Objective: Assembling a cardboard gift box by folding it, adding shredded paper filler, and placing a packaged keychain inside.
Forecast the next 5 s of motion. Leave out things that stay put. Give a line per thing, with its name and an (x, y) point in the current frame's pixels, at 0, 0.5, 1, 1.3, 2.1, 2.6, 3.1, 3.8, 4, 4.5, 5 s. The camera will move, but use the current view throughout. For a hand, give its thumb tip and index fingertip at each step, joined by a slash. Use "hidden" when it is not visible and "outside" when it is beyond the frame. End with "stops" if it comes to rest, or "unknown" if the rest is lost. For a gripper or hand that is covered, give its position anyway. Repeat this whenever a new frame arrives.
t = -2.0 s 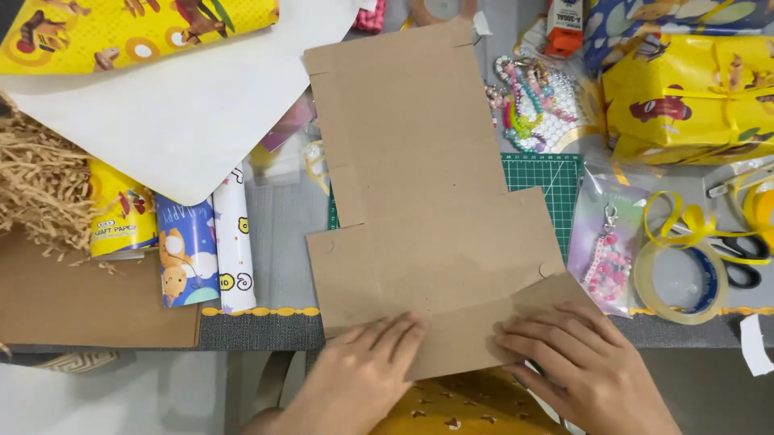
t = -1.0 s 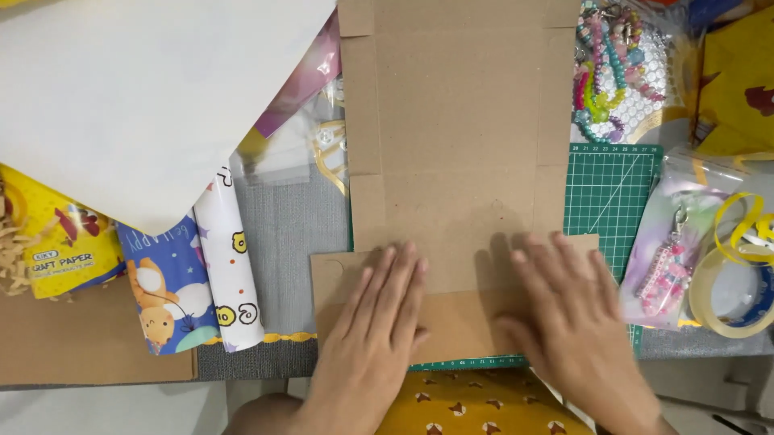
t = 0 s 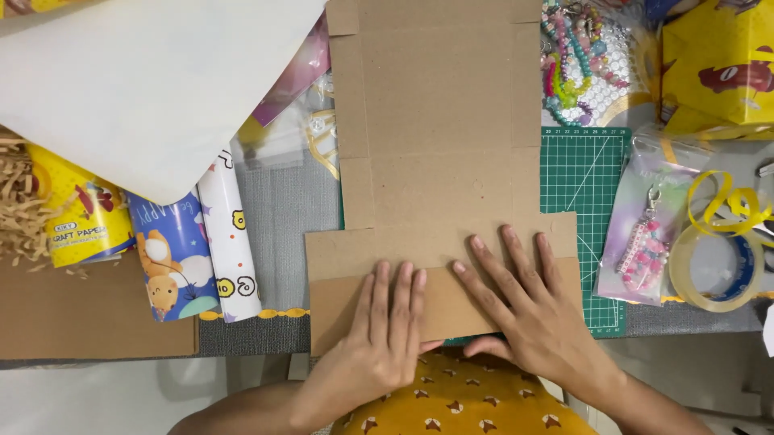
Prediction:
brown cardboard gift box: (440, 175) (468, 247) (456, 222) (458, 218) (458, 216) (441, 220) (444, 223) (430, 223) (432, 228) (427, 226) (429, 220)
left hand: (446, 337)/(423, 278) (405, 354)/(405, 343) (399, 240)/(402, 191) (405, 259)/(398, 199) (440, 341)/(433, 230) (392, 238)/(387, 198) (471, 283)/(436, 201) (452, 305)/(445, 219) (443, 337)/(435, 229) (452, 328)/(430, 226) (452, 314)/(429, 223)
right hand: (456, 357)/(455, 265) outside/(536, 359) (536, 226)/(513, 200) (456, 281)/(475, 209) (455, 287)/(445, 233) (458, 299)/(475, 235) (526, 274)/(582, 213) (448, 305)/(494, 199) (461, 248)/(500, 152) (454, 323)/(491, 225) (472, 234)/(507, 169)

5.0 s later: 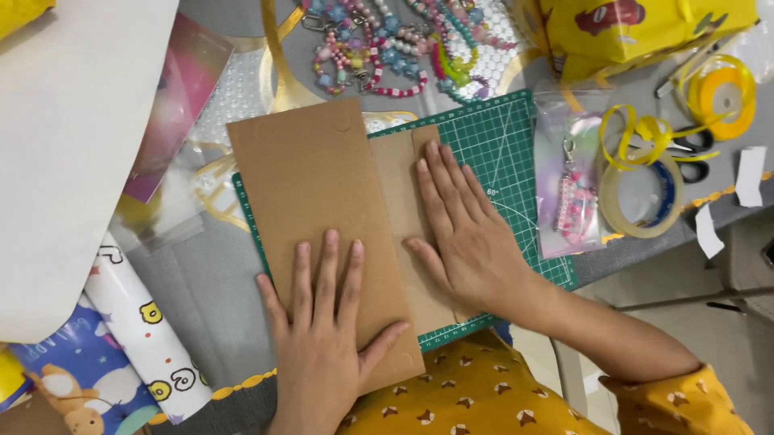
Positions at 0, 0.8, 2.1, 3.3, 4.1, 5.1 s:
brown cardboard gift box: (357, 239) (396, 234) (363, 218) (355, 216) (356, 209) (358, 198)
left hand: (411, 323)/(357, 243) (432, 339)/(425, 348) (411, 312)/(384, 255) (434, 265)/(451, 263) (434, 309)/(431, 261) (422, 350)/(362, 293)
right hand: (405, 240)/(418, 165) (516, 212)/(490, 191) (548, 237)/(538, 226) (505, 233)/(535, 222) (480, 246)/(508, 220) (433, 301)/(412, 279)

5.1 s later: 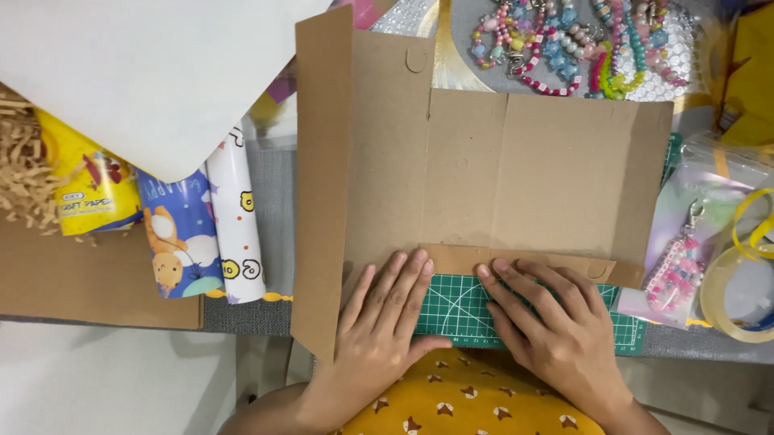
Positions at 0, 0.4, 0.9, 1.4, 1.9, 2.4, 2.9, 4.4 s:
brown cardboard gift box: (460, 175) (454, 181) (417, 200) (419, 200) (420, 207) (424, 200) (420, 201) (404, 202)
left hand: (460, 342)/(429, 264) (345, 348)/(342, 270) (339, 277)/(325, 250) (345, 347)/(365, 296) (255, 387)/(262, 354) (296, 306)/(207, 304) (250, 314)/(242, 303) (488, 313)/(500, 253)
right hand: (490, 301)/(481, 271) (477, 289)/(482, 270) (471, 287)/(493, 281) (476, 283)/(495, 279) (476, 283)/(495, 280) (475, 277)/(495, 280) (468, 289)/(477, 260) (604, 195)/(609, 156)

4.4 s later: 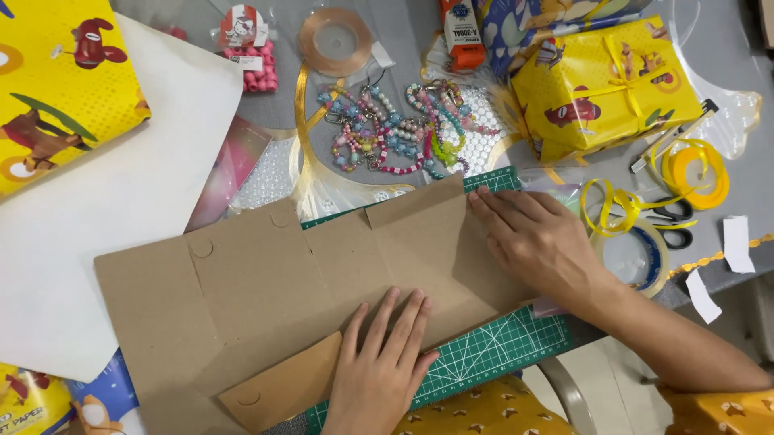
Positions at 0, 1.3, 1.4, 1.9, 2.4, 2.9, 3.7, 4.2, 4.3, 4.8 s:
brown cardboard gift box: (333, 290) (321, 300) (321, 302) (354, 309) (351, 316) (348, 316) (352, 333) (358, 329) (355, 332) (333, 325)
left hand: (440, 359)/(428, 302) (439, 357)/(427, 314) (439, 359)/(426, 310) (457, 380)/(451, 353) (406, 361)/(321, 301) (404, 363)/(320, 300) (397, 356)/(349, 322) (401, 365)/(371, 327) (408, 364)/(370, 334) (412, 426)/(395, 376)
right hand: (484, 227)/(472, 198) (412, 314)/(394, 229) (433, 321)/(417, 220) (377, 282)/(337, 222) (376, 334)/(333, 285) (369, 378)/(331, 288) (282, 416)/(230, 317) outside/(242, 335) outside/(215, 343) (543, 337)/(513, 276)

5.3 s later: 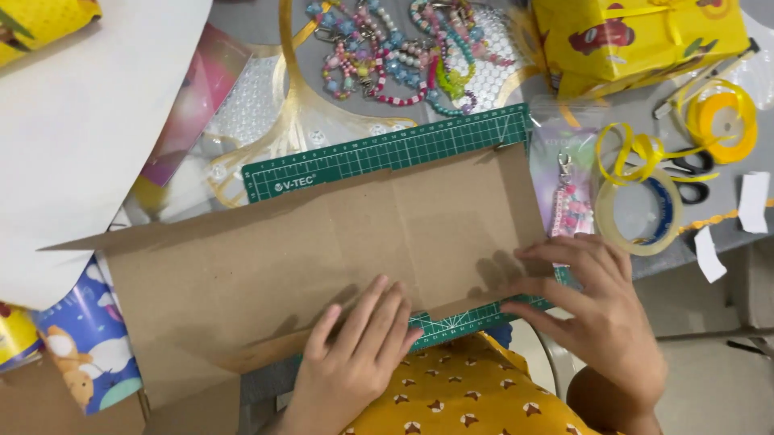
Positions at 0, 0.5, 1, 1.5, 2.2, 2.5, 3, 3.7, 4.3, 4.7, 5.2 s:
brown cardboard gift box: (333, 260) (337, 259) (350, 240) (333, 252) (314, 264) (316, 263) (312, 269) (310, 269) (307, 271) (305, 269) (327, 266)
left hand: (422, 337)/(402, 306) (396, 308)/(394, 314) (396, 307)/(399, 321) (363, 333)/(328, 312) (516, 329)/(505, 298) (502, 286)/(494, 277) (513, 282)/(508, 269) (499, 283)/(498, 281) (508, 286)/(500, 287) (507, 287)/(496, 285) (480, 293)/(497, 290)
right hand: (505, 305)/(518, 290) (486, 284)/(480, 280) (461, 323)/(458, 326) (534, 267)/(563, 289) (542, 281)/(546, 266) (528, 275)/(533, 262) (531, 283)/(523, 274) (508, 296)/(519, 303) (521, 305)/(510, 291) (514, 280)/(523, 268) (534, 275)/(540, 272)

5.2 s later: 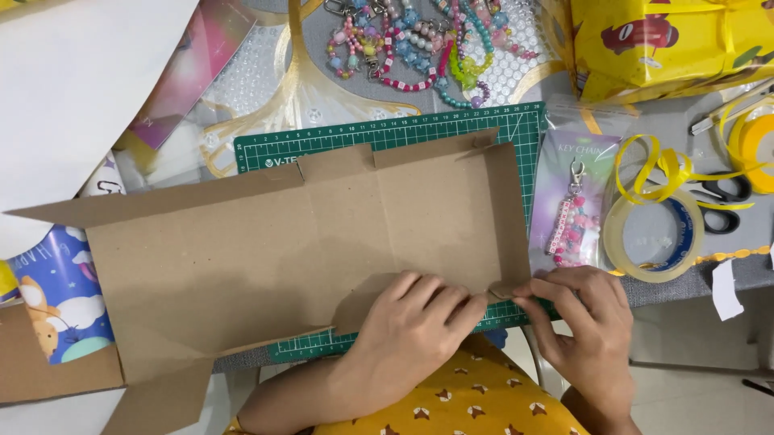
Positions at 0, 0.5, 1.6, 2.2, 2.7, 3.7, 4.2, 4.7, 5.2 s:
brown cardboard gift box: (308, 251) (315, 240) (413, 177) (426, 172) (423, 178) (420, 182) (419, 188) (422, 180) (429, 178)
left hand: (458, 300)/(475, 300) (442, 392)/(441, 361) (386, 265)/(373, 254) (418, 282)/(412, 277) (423, 268)/(416, 268) (425, 277)/(414, 276) (414, 281)/(406, 280) (417, 269)/(405, 282) (431, 289)/(405, 302)
right hand: (520, 290)/(527, 287) (487, 286)/(489, 277) (512, 229)/(531, 227) (498, 261)/(465, 263) (469, 258)/(443, 262) (441, 269)/(450, 287) (480, 354)/(449, 299) (455, 315)/(443, 300) (463, 302)/(457, 303)

